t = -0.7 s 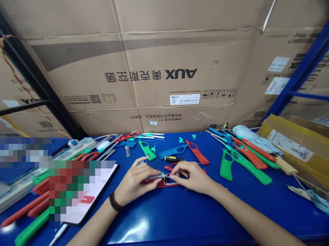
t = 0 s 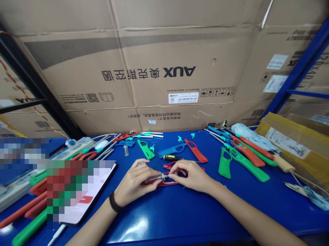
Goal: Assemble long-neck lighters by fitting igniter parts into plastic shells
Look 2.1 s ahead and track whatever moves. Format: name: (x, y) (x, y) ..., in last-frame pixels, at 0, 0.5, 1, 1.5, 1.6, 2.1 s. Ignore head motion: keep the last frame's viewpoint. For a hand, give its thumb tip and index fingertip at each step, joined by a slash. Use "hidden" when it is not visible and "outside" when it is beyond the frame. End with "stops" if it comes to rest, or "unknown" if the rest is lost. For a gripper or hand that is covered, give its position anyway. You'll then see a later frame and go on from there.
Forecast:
left hand: (159, 180)/(163, 176) (160, 180)/(163, 177) (160, 182)/(165, 178) (161, 182)/(165, 179) (160, 181)/(165, 178) (154, 182)/(156, 181)

